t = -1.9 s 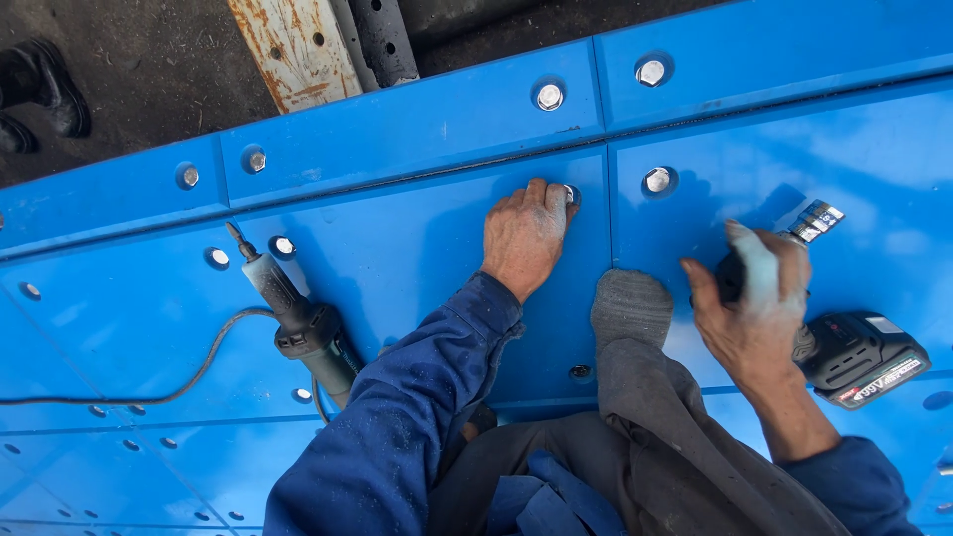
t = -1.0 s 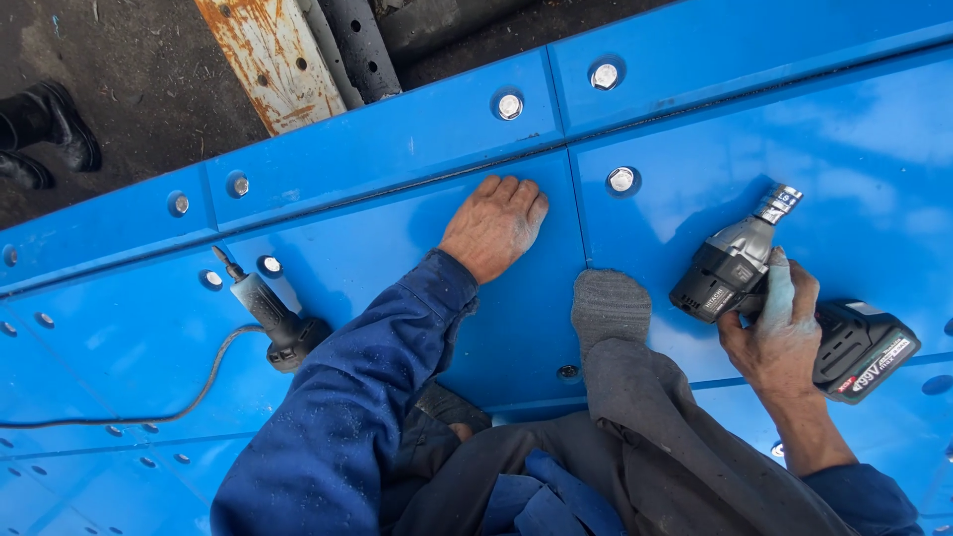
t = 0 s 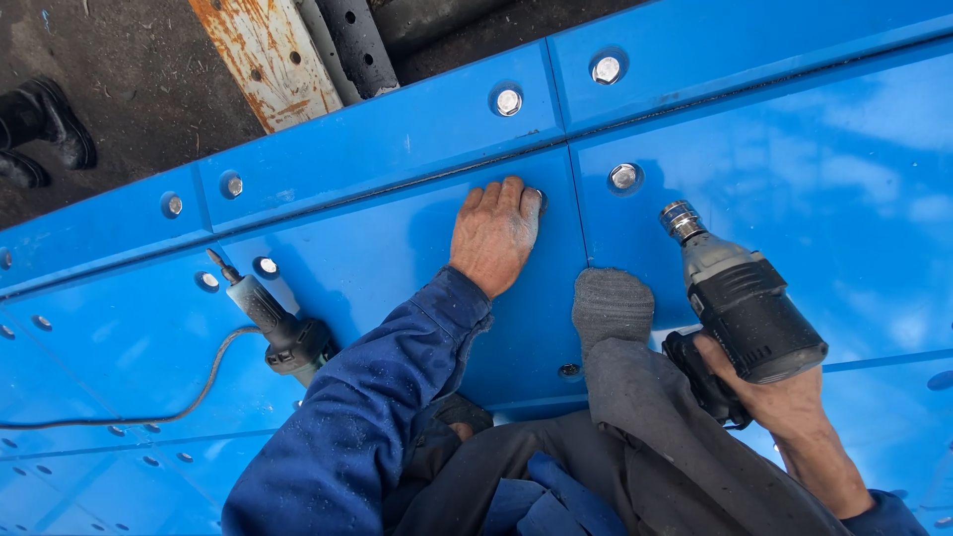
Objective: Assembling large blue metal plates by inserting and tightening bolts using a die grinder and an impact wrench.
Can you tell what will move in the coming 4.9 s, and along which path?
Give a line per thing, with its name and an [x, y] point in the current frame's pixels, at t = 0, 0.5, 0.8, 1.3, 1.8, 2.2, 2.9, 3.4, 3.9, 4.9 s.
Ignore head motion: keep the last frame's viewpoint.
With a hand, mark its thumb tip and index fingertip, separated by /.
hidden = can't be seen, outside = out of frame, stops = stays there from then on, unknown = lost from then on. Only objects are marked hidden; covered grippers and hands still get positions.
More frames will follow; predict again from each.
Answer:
cordless impact wrench: [740, 320] [692, 310] [683, 312] [667, 287] [659, 250] [647, 238] [635, 240] [632, 243] [640, 246] [718, 221]
left hand: [529, 208]/[525, 197] [527, 209]/[526, 197] [534, 207]/[529, 199] [532, 216]/[523, 191] [581, 258]/[583, 247] [576, 237]/[608, 231] [555, 236]/[607, 222] [559, 240]/[591, 220] [538, 245]/[589, 232] [634, 174]/[684, 205]
right hand: [696, 347]/[716, 342] [662, 345]/[679, 338] [656, 348]/[674, 338] [645, 317]/[667, 310] [646, 288]/[671, 273] [660, 260]/[634, 207] [646, 272]/[621, 206] [643, 273]/[617, 209] [640, 280]/[632, 219] [686, 253]/[683, 232]

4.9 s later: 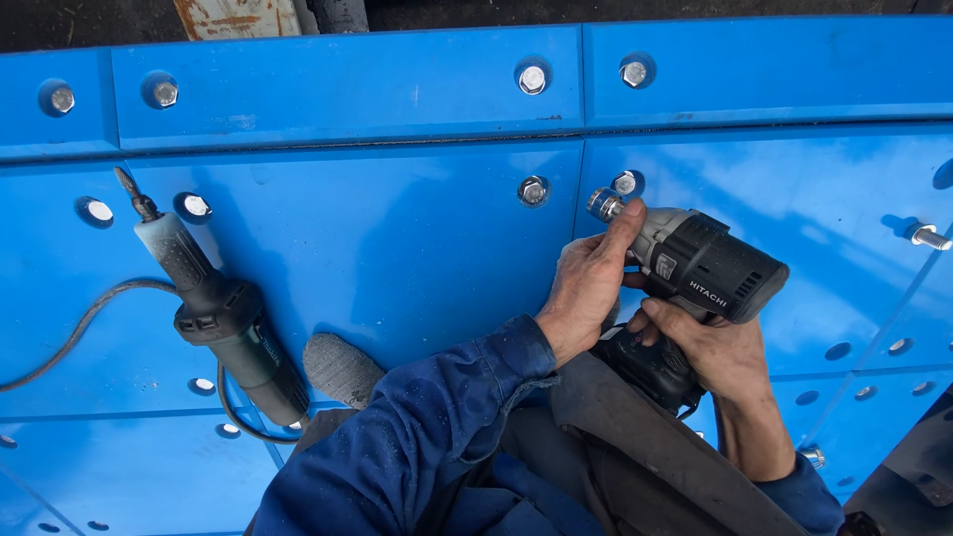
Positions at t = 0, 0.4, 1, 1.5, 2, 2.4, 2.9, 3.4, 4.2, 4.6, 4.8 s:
cordless impact wrench: [688, 283] [681, 284] [606, 252] [590, 254] [591, 256] [585, 254] [597, 258] [632, 290] [538, 259] [528, 257] [523, 259]
left hand: [632, 215]/[654, 256] [605, 225]/[640, 253] [537, 228]/[558, 226] [530, 229]/[553, 229] [521, 235]/[546, 222] [509, 228]/[551, 225] [526, 242]/[552, 230] [509, 247]/[526, 246] [474, 248]/[521, 252] [461, 233]/[514, 241] [461, 233]/[515, 242]
right hand: [650, 304]/[651, 282] [641, 305]/[649, 288] [607, 287]/[621, 268] [605, 271]/[601, 224] [602, 279]/[598, 214] [600, 285]/[592, 209] [627, 291]/[615, 216] [637, 320]/[646, 295] [565, 269]/[552, 213] [558, 281]/[557, 224] [550, 282]/[548, 221]

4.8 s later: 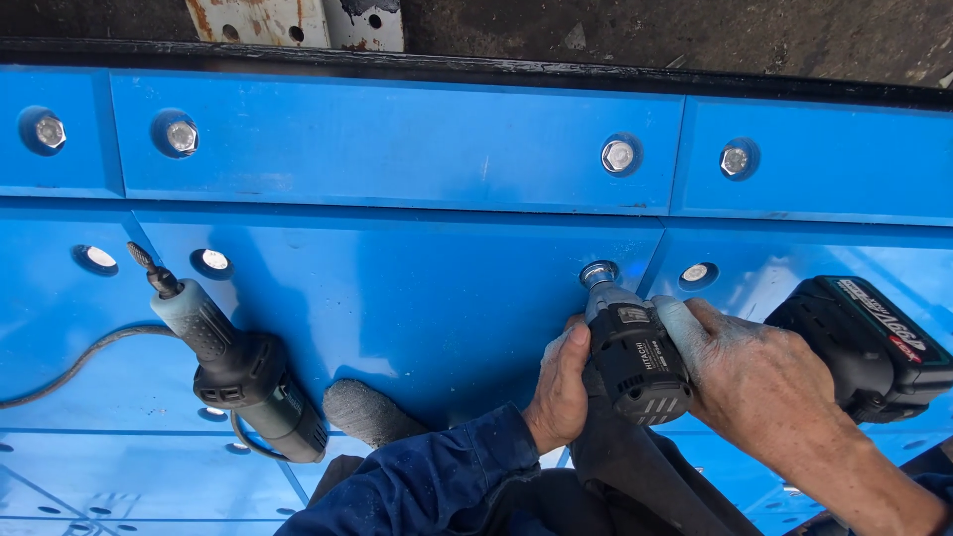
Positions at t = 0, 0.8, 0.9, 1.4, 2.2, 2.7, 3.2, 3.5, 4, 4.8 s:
cordless impact wrench: [643, 357] [652, 345] [646, 343] [636, 347] [638, 356] [618, 346] [622, 348] [620, 339] [691, 343] [771, 373]
left hand: [577, 328]/[627, 327] [587, 328]/[626, 325] [581, 322]/[622, 318] [573, 317]/[630, 320] [575, 315]/[636, 331] [563, 312]/[627, 323] [568, 309]/[636, 319] [567, 309]/[626, 312] [595, 384]/[588, 356] [540, 363]/[541, 340]
right hand: [672, 386]/[673, 315] [661, 385]/[676, 310] [666, 381]/[679, 310] [685, 362]/[677, 305] [687, 361]/[675, 295] [681, 365]/[671, 300] [691, 362]/[682, 299] [697, 362]/[680, 293] [762, 410]/[754, 337] [756, 404]/[855, 398]

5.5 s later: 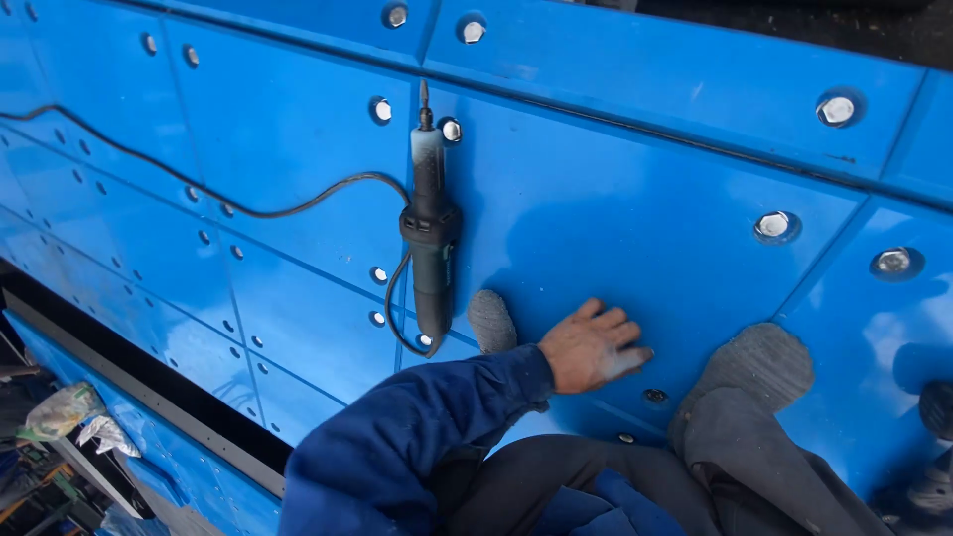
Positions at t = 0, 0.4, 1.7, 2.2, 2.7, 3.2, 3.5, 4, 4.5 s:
corded die grinder: [430, 223] [430, 223] [456, 245] [642, 312] [861, 392] [835, 390] outside outside outside
left hand: [626, 375]/[641, 364] [487, 305]/[471, 273] [445, 295]/[418, 248] [661, 260]/[710, 211] [789, 412]/[868, 411] [736, 425]/[794, 418] outside outside outside

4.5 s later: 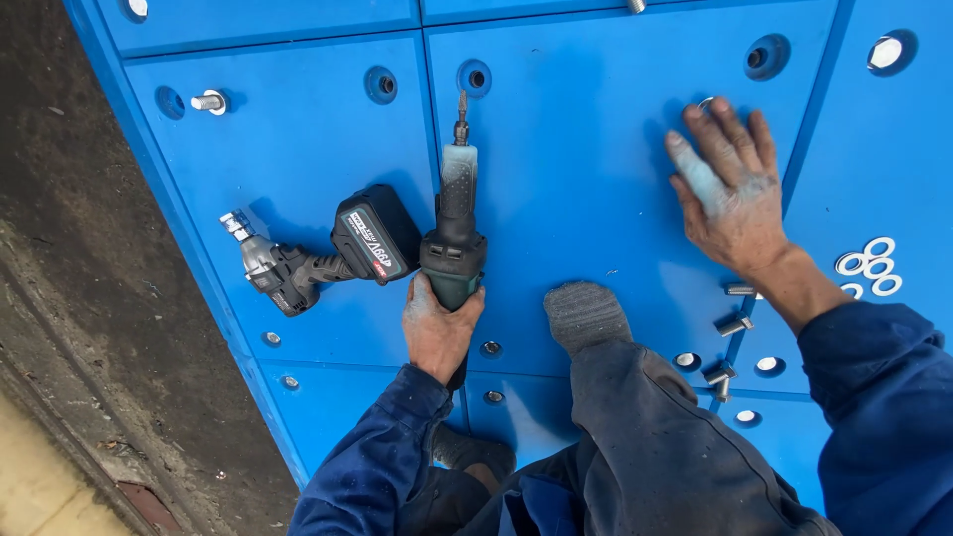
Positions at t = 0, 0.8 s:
corded die grinder: [453, 253] [462, 275]
small stack of silver washers: [706, 104] [719, 201]
left hand: [481, 293]/[451, 277] [483, 325]/[436, 299]
right hand: [668, 184]/[660, 145] [565, 274]/[556, 239]

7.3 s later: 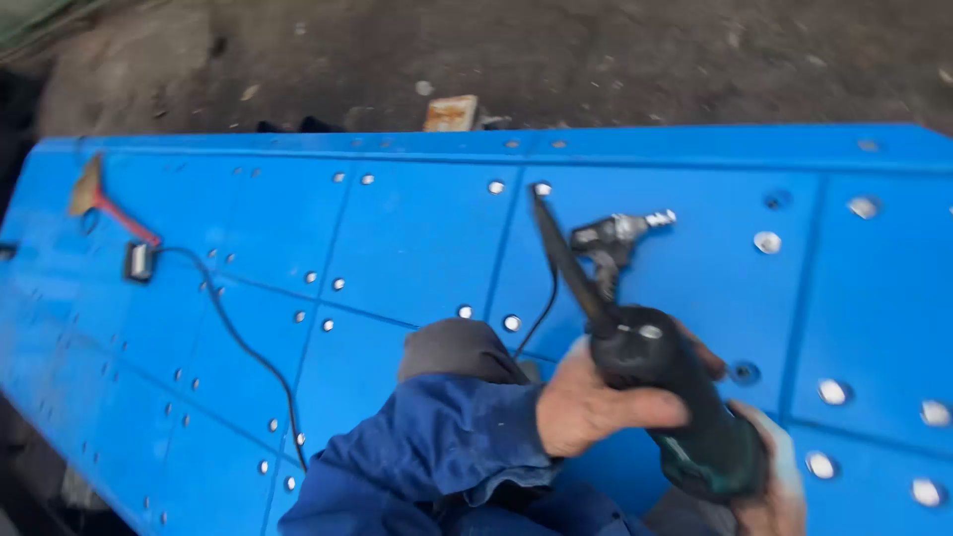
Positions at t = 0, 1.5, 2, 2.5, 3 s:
corded die grinder: [677, 409] outside [843, 367] [776, 292] [729, 324]
left hand: [681, 423]/[692, 377] outside [774, 336]/[782, 303] [657, 231]/[684, 226] [609, 264]/[628, 263]

